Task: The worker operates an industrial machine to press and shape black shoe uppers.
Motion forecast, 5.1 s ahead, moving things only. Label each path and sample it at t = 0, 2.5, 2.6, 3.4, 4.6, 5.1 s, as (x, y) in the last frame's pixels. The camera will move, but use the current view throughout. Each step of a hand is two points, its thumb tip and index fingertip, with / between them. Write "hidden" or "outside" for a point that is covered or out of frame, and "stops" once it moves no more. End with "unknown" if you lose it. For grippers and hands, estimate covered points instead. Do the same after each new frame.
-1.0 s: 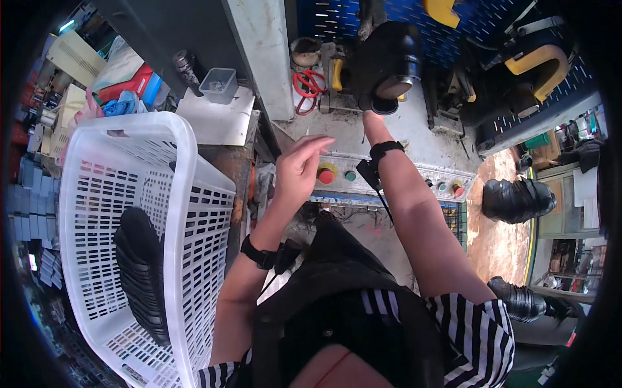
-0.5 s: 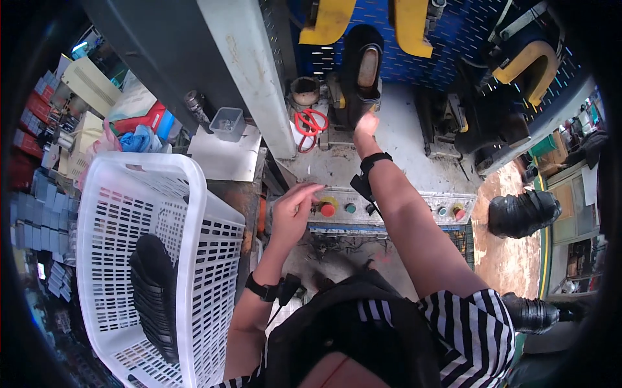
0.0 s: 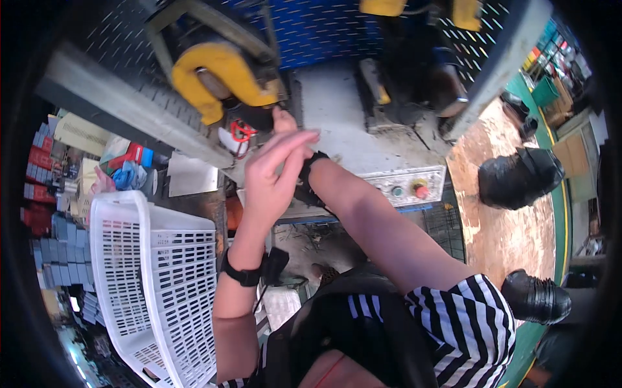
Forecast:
black shoe upper: hidden hidden hidden (155, 269) (264, 222) (444, 111)
left hand: (298, 149)/(308, 134) (349, 290)/(357, 270) (285, 287)/(289, 263) (161, 286)/(161, 285) (227, 193)/(238, 188) (419, 24)/(420, 28)
right hand: (277, 110)/(272, 120) (547, 263)/(554, 258) (538, 248)/(545, 240) (261, 230)/(258, 224) (273, 199)/(269, 194) (470, 54)/(461, 56)

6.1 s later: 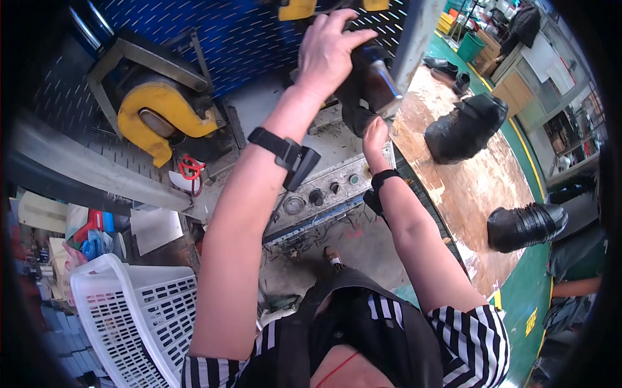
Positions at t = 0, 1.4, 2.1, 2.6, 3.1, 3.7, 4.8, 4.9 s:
black shoe upper: (199, 145) (255, 225) (490, 140) (498, 107) hidden hidden (483, 107) (483, 107)
black shoe upper: (362, 89) (331, 86) stops
black shoe upper: hidden hidden hidden hidden hidden (150, 295) (214, 264) (183, 193)
left hand: (348, 40)/(372, 33) (302, 270)/(307, 261) (451, 207)/(461, 198) (488, 102)/(495, 89) (295, 295)/(300, 271) (144, 320)/(133, 314) (174, 253)/(176, 235) (131, 176)/(140, 161)
right hand: (375, 111)/(368, 122) (303, 192)/(281, 205) (493, 164)/(486, 148) (492, 148)/(487, 141) (381, 208)/(374, 204) (248, 264)/(250, 261) (228, 238)/(216, 223) (186, 153)/(181, 139)

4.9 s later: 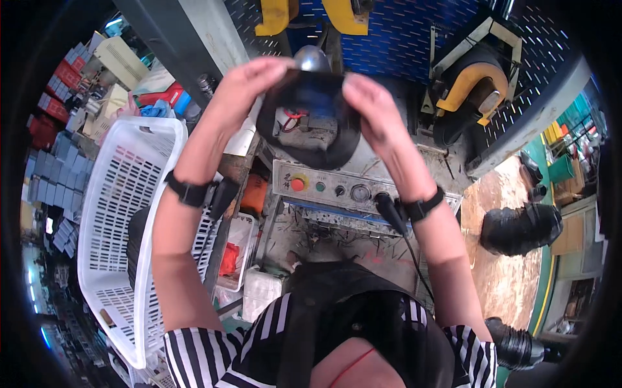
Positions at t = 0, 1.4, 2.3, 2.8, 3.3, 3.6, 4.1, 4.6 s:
black shoe upper: (453, 124) (453, 124) (453, 124) (453, 124) (453, 124) (456, 116) (460, 241) (528, 317)
black shoe upper: (309, 114) (309, 88) (344, 67) (325, 95) stops
left hand: (282, 69)/(292, 66) (270, 84)/(289, 72) (264, 152)/(280, 156) (328, 136)/(341, 140) (467, 86)/(461, 66) (456, 94)/(452, 84) (433, 283)/(453, 282) (477, 338)/(491, 340)
right hand: (344, 87)/(338, 76) (351, 117)/(344, 120) (363, 97)/(358, 106) (342, 108)/(334, 111) (444, 205)/(437, 201) (461, 219)/(456, 213) (466, 263)/(463, 248) (513, 339)/(516, 335)

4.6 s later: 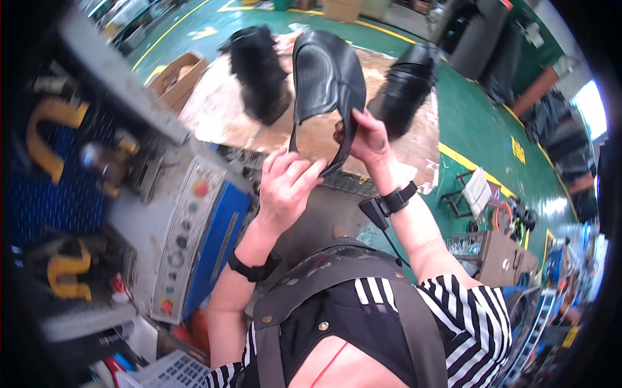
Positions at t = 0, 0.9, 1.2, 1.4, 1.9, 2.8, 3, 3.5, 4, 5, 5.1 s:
black shoe upper: (327, 89) (421, 60) stops
black shoe upper: hidden hidden hidden hidden outside (134, 365) (139, 274) (135, 171) (138, 173) (160, 117) (154, 109)
left hand: (318, 180)/(322, 161) (366, 101)/(373, 91) (214, 286)/(211, 271) outside outside (133, 371)/(131, 361) (126, 278)/(128, 270) (83, 149)/(87, 150) (86, 143)/(89, 135) (115, 274)/(111, 266) (100, 294)/(96, 287)
right hand: (355, 111)/(348, 107) (427, 99)/(411, 94) (450, 309)/(458, 324) unknown

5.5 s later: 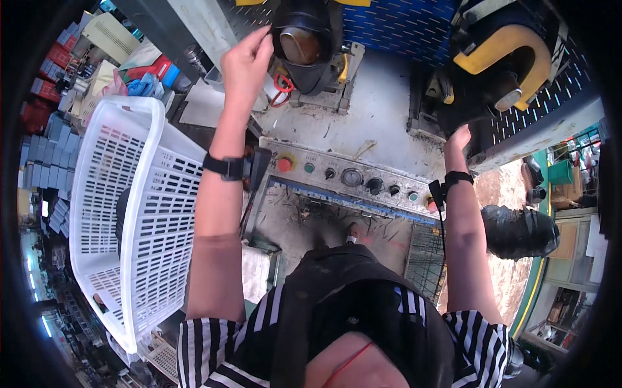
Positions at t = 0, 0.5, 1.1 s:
black shoe upper: (304, 48) (386, 166) (561, 235)
black shoe upper: (468, 105) (455, 110) (455, 110)
left hand: (269, 43)/(266, 30) (363, 254)/(382, 248) (526, 261)/(538, 265)
right hand: (466, 119)/(455, 118) (408, 200)/(390, 186) (554, 266)/(557, 251)

